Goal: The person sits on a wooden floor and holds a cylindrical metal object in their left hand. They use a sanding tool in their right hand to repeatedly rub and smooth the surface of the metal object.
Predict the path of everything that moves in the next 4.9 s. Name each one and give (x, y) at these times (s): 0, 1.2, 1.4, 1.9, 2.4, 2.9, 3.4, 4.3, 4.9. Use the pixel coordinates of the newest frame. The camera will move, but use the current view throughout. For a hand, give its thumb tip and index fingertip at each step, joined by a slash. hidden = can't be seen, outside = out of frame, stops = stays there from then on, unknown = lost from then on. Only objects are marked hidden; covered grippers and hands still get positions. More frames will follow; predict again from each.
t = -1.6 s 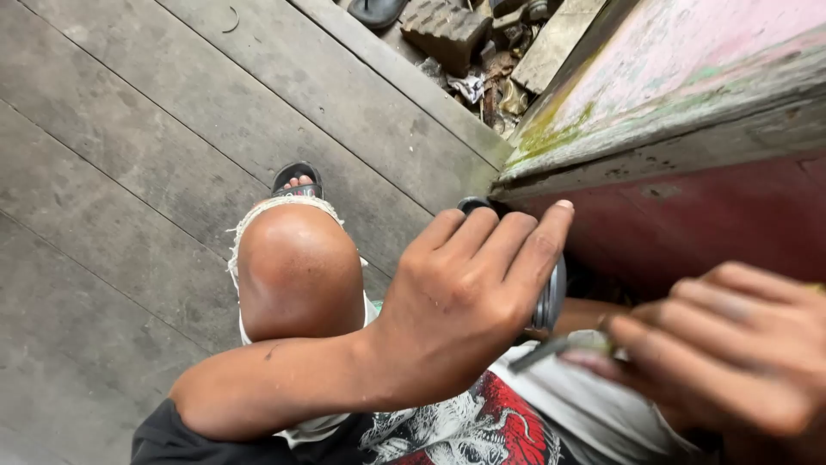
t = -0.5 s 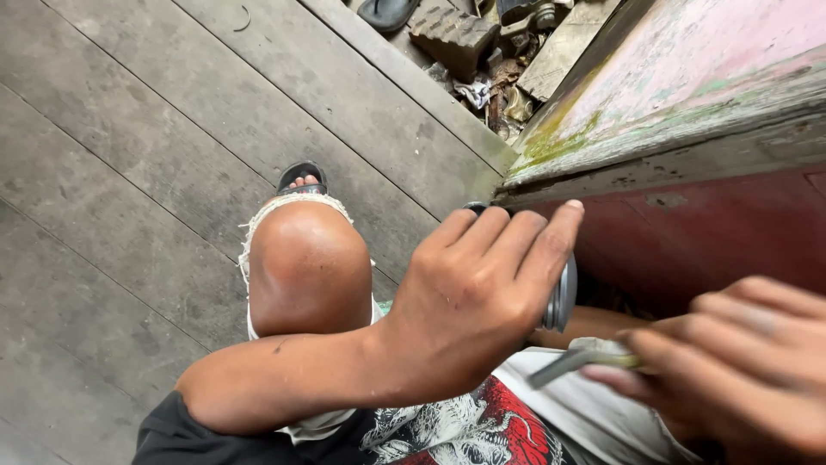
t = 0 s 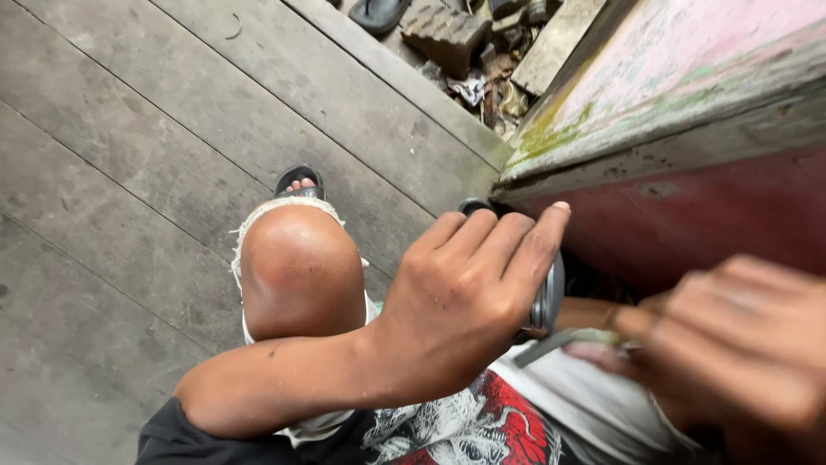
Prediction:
silver metal piston: (547, 294) (542, 289) (544, 285) (536, 283) (536, 285) (534, 285) (540, 297) (538, 293) (530, 279)
bent sanding tool with yellow handle: (581, 338) (626, 288) (610, 304) (616, 297) (620, 311) (615, 323) (573, 343) (579, 337) (604, 308)
left hand: (530, 241)/(559, 205) (521, 245)/(550, 203) (518, 262)/(549, 201) (547, 319)/(541, 203) (518, 322)/(544, 211) (488, 308)/(540, 209) (490, 319)/(545, 218) (492, 320)/(544, 215) (516, 325)/(536, 204)
right hand: (576, 372)/(625, 340) (622, 299)/(674, 281) (602, 323)/(647, 293) (606, 309)/(654, 287) (633, 344)/(652, 315) (593, 362)/(640, 327) (560, 360)/(623, 346) (572, 365)/(627, 339) (605, 328)/(647, 310)

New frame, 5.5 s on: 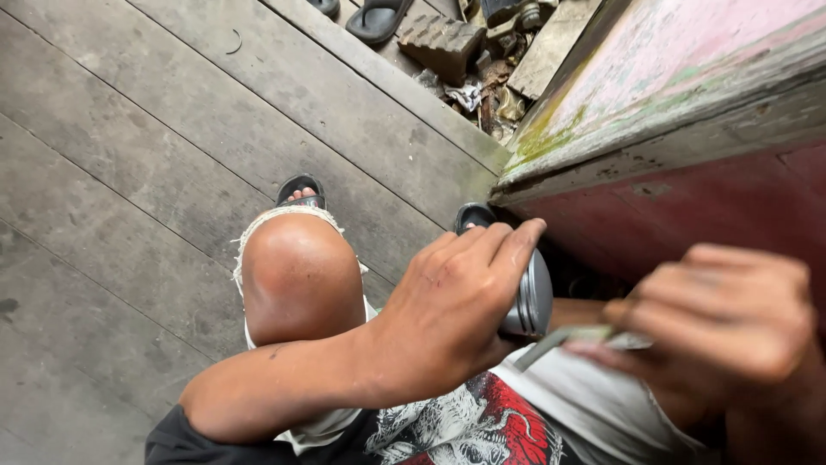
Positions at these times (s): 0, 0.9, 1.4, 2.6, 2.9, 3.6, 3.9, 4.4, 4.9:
bent sanding tool with yellow handle: (576, 333) (569, 356) (566, 352) (567, 343) (599, 293) (567, 336) (583, 306) (594, 293) (597, 286)
left hand: (523, 338)/(536, 222) (517, 338)/(538, 226) (519, 340)/(538, 223) (507, 337)/(537, 221) (498, 334)/(532, 216) (513, 333)/(536, 219) (493, 322)/(533, 212) (498, 320)/(527, 210) (498, 310)/(527, 209)
right hand: (560, 341)/(613, 326) (549, 371)/(614, 346) (548, 365)/(613, 344) (551, 356)/(611, 337) (579, 327)/(631, 312) (551, 351)/(608, 328) (577, 325)/(619, 309) (577, 309)/(628, 290) (583, 294)/(637, 293)

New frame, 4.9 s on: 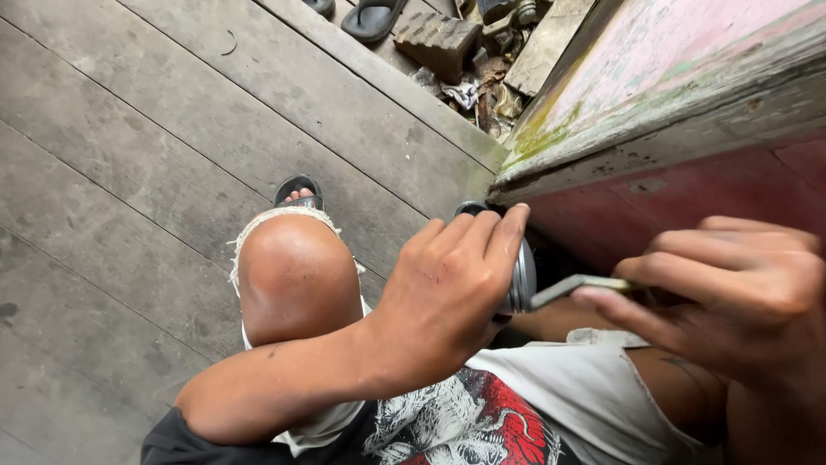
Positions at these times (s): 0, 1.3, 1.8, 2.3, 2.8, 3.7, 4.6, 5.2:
silver metal piston: (519, 279) (520, 274) (521, 275) (522, 280) (529, 281) (529, 280) (537, 288) (509, 268)
bent sanding tool with yellow handle: (589, 282) (568, 318) (565, 328) (547, 335) (551, 322) (565, 337) (578, 333) (596, 304)
left hand: (492, 308)/(519, 206) (489, 263)/(515, 201) (489, 265)/(517, 202) (490, 259)/(517, 203) (503, 252)/(525, 200) (510, 237)/(527, 193) (530, 242)/(546, 200) (545, 261)/(555, 216)
right hand: (575, 291)/(628, 289) (563, 333)/(620, 326) (550, 340)/(601, 320) (531, 346)/(589, 331) (536, 328)/(589, 319) (546, 350)/(602, 329) (564, 351)/(610, 319) (582, 322)/(621, 295)

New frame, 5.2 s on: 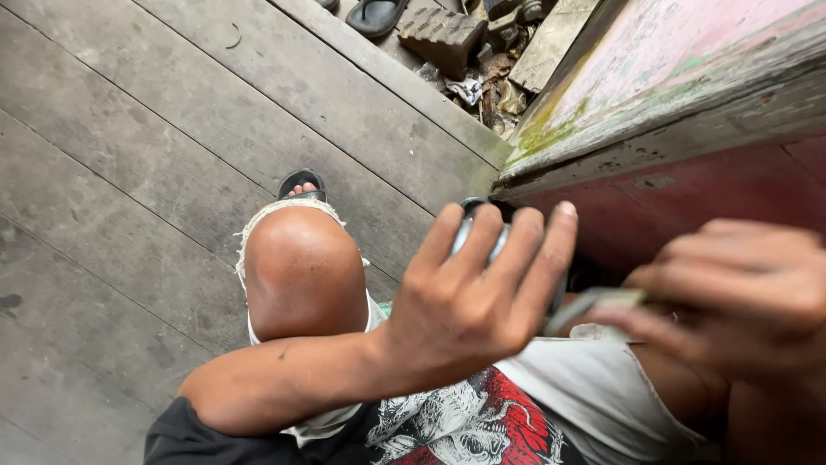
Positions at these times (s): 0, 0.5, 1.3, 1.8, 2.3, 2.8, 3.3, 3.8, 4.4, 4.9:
silver metal piston: (519, 258) (544, 279) (544, 266) (534, 297) (528, 278) (529, 290) (534, 290) (539, 296) (531, 290) (533, 285)
bent sanding tool with yellow handle: (604, 297) (633, 257) (587, 233) (623, 242) (571, 316) (573, 334) (574, 331) (579, 332) (621, 270) (628, 236)
left hand: (556, 251)/(565, 207) (536, 238)/(549, 205) (562, 323)/(520, 132) (557, 362)/(561, 237) (559, 326)/(528, 237) (544, 323)/(543, 232) (522, 314)/(543, 232) (538, 269)/(553, 240) (518, 252)/(541, 233) (520, 249)/(541, 210)
right hand: (590, 315)/(629, 288) (616, 258)/(663, 257) (538, 325)/(560, 216) (707, 348)/(610, 225) (562, 334)/(608, 314) (554, 353)/(609, 329) (558, 351)/(610, 329) (557, 353)/(607, 330) (608, 275)/(654, 274) (604, 336)/(593, 201)

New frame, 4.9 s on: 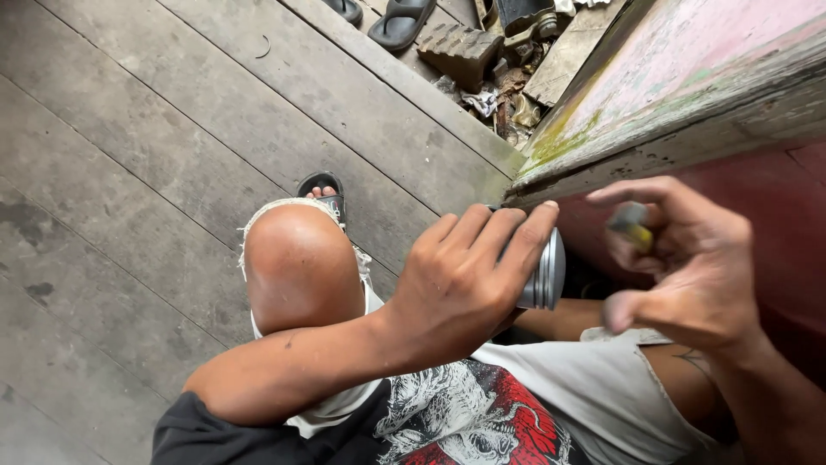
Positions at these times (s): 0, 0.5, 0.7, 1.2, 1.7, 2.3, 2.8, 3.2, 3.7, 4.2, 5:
silver metal piston: (542, 271) (539, 267) (531, 310) (528, 278) (530, 276) (530, 272) (535, 278) (540, 270) (537, 266) (537, 272) (546, 283)
bent sanding tool with yellow handle: (634, 230) (595, 228) (591, 286) (564, 315) (579, 332) (600, 276) (622, 264) (601, 290) (611, 268) (613, 271) (578, 338)
left hand: (530, 238)/(551, 202) (549, 321)/(554, 191) (538, 366)/(568, 261) (541, 304)/(543, 224) (510, 269)/(543, 221) (518, 246)/(542, 215) (527, 227)/(546, 217) (545, 225)/(548, 207) (538, 220)/(540, 205) (540, 227)/(540, 214) (552, 240)/(553, 223)
right hand: (609, 322)/(601, 199) (534, 320)/(563, 227) (528, 366)/(541, 267) (554, 327)/(590, 313) (563, 351)/(607, 330) (586, 280)/(628, 274) (612, 276)/(647, 265) (597, 321)/(621, 289) (599, 265)/(643, 277) (601, 279)/(640, 276) (566, 352)/(614, 333)

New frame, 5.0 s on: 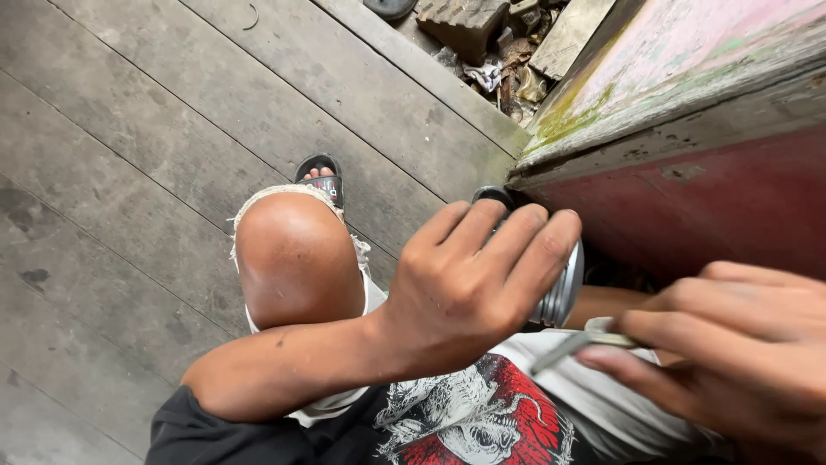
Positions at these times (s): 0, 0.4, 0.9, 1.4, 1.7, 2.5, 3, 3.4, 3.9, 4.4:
silver metal piston: (558, 287) (544, 276) (544, 278) (543, 282) (544, 278) (541, 277) (544, 277) (538, 279) (552, 283) (547, 267)
bent sanding tool with yellow handle: (590, 338) (639, 271) (634, 274) (636, 288) (595, 341) (586, 315) (594, 313) (596, 334) (580, 339) (672, 263)
left hand: (566, 238)/(567, 217) (537, 228)/(551, 210) (540, 237)/(556, 214) (556, 277)/(552, 222) (534, 272)/(550, 221) (517, 292)/(547, 217) (518, 281)/(551, 218) (537, 306)/(553, 223) (546, 243)/(560, 223) (576, 288)/(556, 205)
right hand: (576, 353)/(631, 334) (638, 279)/(672, 278) (629, 297)/(667, 273) (640, 316)/(673, 294) (584, 367)/(620, 324) (578, 337)/(618, 310) (585, 332)/(621, 307) (583, 362)/(628, 327) (565, 358)/(614, 330) (682, 285)/(667, 269)

